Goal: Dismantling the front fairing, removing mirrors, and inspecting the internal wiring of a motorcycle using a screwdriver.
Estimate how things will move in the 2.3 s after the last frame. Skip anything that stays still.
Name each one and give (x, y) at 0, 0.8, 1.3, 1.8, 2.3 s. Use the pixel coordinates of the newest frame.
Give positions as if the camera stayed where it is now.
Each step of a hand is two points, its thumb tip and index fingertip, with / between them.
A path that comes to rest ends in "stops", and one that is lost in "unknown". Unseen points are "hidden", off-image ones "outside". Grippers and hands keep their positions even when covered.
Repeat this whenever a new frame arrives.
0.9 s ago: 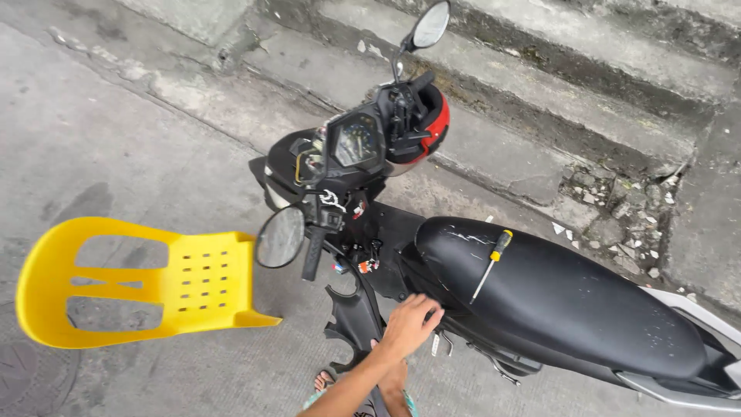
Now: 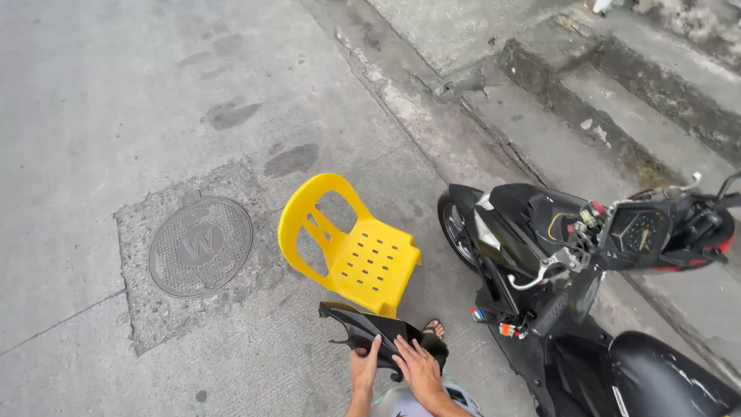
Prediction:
black plastic fairing panel: (376, 331) (431, 219) (477, 226) (521, 232) (538, 215)
left hand: (379, 331)/(370, 348) (415, 210)/(405, 198) (470, 197)/(473, 197) (518, 205)/(519, 209) (549, 186)/(551, 184)
right hand: (395, 353)/(395, 335) (509, 271)/(486, 278) (493, 296)/(480, 287) (522, 282)/(524, 289) (525, 291)/(513, 288)

